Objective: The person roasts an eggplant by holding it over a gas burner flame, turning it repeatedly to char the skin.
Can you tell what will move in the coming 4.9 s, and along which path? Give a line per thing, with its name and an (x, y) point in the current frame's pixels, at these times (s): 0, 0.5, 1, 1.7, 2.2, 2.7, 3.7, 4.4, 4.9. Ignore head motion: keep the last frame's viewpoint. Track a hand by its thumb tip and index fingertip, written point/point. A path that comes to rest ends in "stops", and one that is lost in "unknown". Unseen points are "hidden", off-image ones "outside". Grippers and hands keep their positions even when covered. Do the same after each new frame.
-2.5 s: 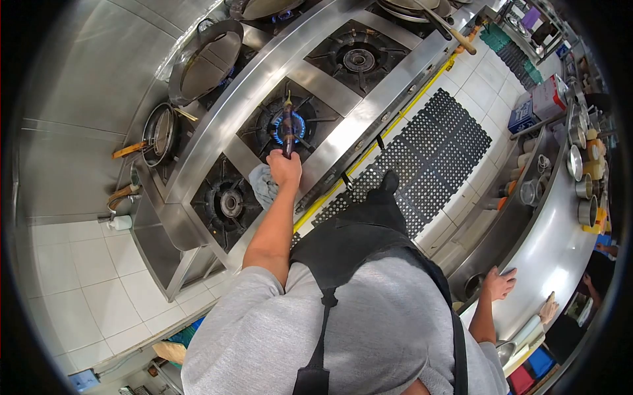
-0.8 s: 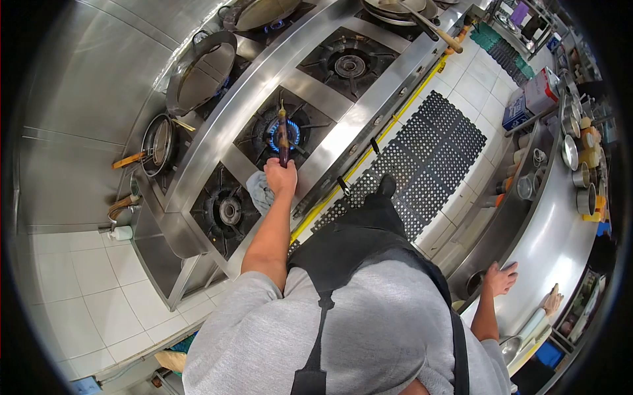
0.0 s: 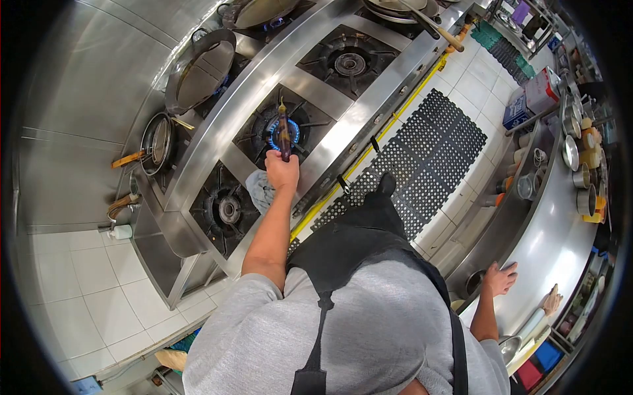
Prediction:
left hand: (291, 157)/(278, 154) (295, 153)/(283, 150) (298, 152)/(284, 152) (300, 153)/(287, 154) (294, 154)/(283, 155) (293, 152)/(282, 154) (297, 151)/(296, 161) (295, 150)/(303, 160) (291, 145)/(301, 155)

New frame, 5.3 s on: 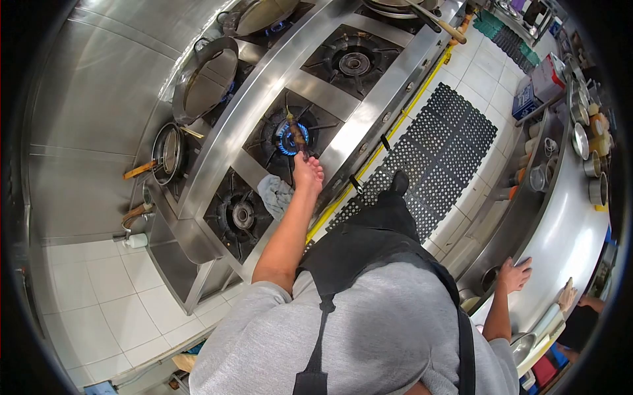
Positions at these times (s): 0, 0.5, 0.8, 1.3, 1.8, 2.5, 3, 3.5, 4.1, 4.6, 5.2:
left hand: (300, 152)/(312, 159) (298, 152)/(312, 159) (296, 151)/(303, 159) (293, 160)/(301, 168) (292, 162)/(301, 169) (293, 162)/(303, 172) (294, 162)/(304, 172) (295, 163)/(304, 174) (298, 163)/(305, 178) (300, 167)/(295, 177) (302, 168)/(294, 176)

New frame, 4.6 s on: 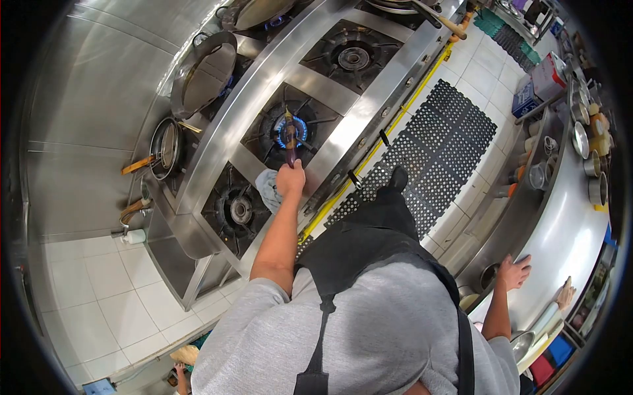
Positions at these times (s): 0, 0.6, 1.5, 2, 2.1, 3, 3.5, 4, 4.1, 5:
left hand: (298, 161)/(293, 171) (301, 162)/(292, 170) (298, 160)/(286, 164) (299, 160)/(286, 161) stops

